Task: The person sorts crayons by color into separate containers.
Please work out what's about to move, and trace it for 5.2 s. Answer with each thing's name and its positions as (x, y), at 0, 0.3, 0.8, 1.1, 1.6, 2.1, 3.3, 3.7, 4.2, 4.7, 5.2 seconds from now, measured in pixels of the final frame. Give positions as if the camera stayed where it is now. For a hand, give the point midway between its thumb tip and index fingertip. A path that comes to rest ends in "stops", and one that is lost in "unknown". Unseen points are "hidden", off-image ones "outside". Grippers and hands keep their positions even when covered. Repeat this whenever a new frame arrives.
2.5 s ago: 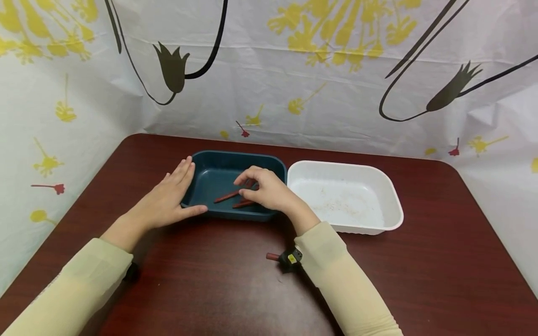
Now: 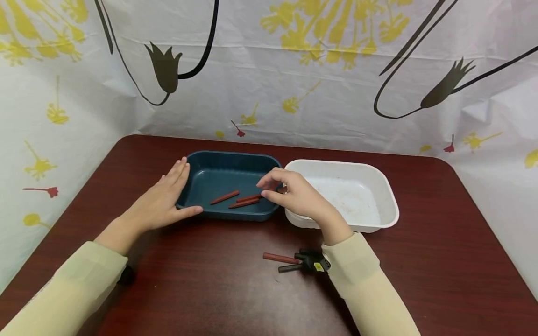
right hand: (264, 192) (267, 194) (274, 201) (277, 206) (283, 215) (285, 227) (275, 253) (277, 257) (281, 261) (285, 264) (286, 262)

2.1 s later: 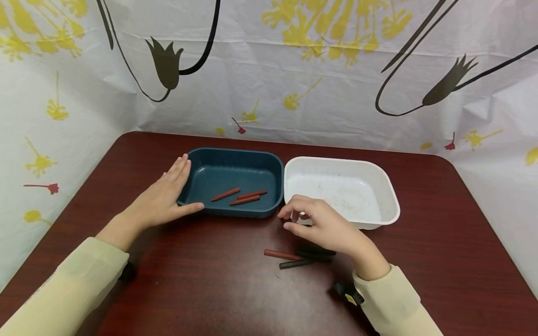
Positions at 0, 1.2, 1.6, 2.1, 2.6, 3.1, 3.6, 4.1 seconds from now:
right hand: (286, 224) (277, 250) (278, 254) (282, 258) (286, 261) stops

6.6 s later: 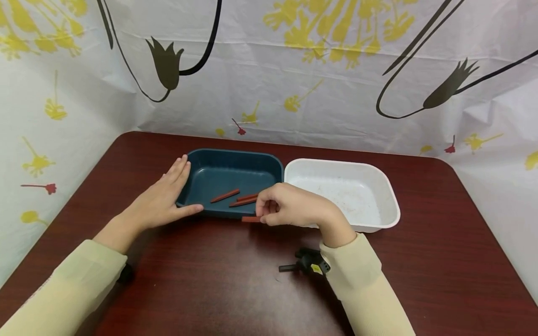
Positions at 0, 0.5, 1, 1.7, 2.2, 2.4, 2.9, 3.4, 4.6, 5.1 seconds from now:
red crayon: (257, 219) (254, 203) (248, 192) (243, 188) (247, 193) stops
right hand: (267, 219) (263, 205) (255, 194) (250, 189) (250, 179) (251, 180) (258, 182) (265, 184) (284, 195) (307, 201)

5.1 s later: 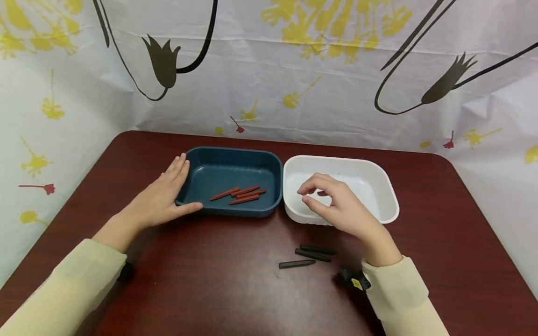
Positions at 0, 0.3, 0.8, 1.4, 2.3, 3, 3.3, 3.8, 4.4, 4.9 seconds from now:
right hand: (306, 197) (322, 200) (348, 202) (366, 198) (382, 197) unknown

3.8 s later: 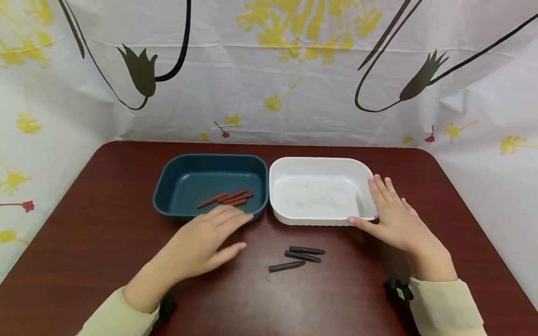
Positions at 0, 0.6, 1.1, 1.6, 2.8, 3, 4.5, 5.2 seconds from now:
black crayon: (287, 266) (287, 266) (287, 266) (287, 266) (287, 269) (286, 270) (292, 218) (300, 197)
left hand: (255, 232) (269, 246) (276, 255) (277, 265) (278, 271) (276, 272) (283, 224) (294, 203)

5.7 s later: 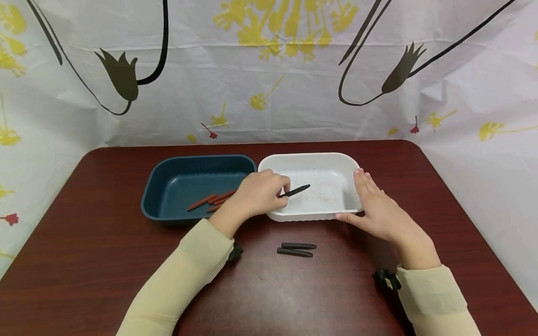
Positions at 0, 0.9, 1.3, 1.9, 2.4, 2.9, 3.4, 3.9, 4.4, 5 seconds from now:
black crayon: (295, 191) (297, 202) stops
left hand: (291, 197) (291, 192) (294, 197) (294, 202) (298, 213) (299, 228) (300, 241) (300, 247) (296, 253) (293, 263)

